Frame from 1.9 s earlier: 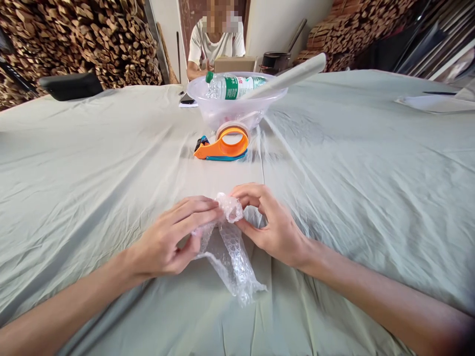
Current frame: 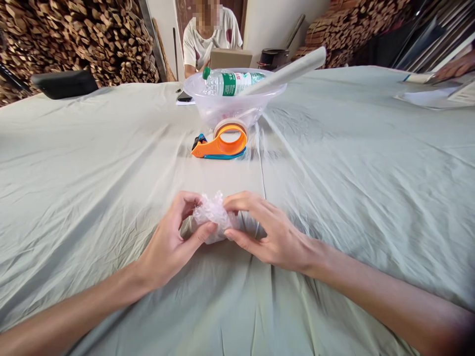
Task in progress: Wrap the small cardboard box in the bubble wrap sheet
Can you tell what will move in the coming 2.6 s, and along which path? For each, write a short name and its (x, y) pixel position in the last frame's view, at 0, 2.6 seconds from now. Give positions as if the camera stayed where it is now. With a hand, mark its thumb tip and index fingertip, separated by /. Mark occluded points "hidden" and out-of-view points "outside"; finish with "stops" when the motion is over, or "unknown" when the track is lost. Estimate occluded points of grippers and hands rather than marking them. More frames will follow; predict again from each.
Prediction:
left hand: (213, 219)/(209, 206) (215, 237)/(216, 213)

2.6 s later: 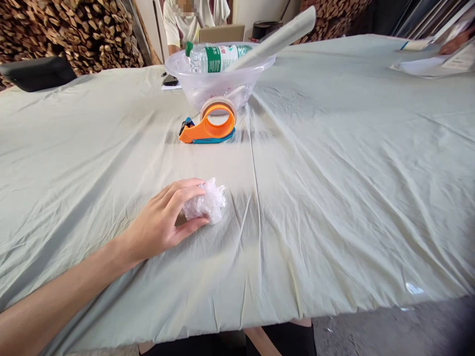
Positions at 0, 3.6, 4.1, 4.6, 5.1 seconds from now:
small piece of clear tape: (413, 288) (413, 288) (413, 288) (363, 237) (277, 149)

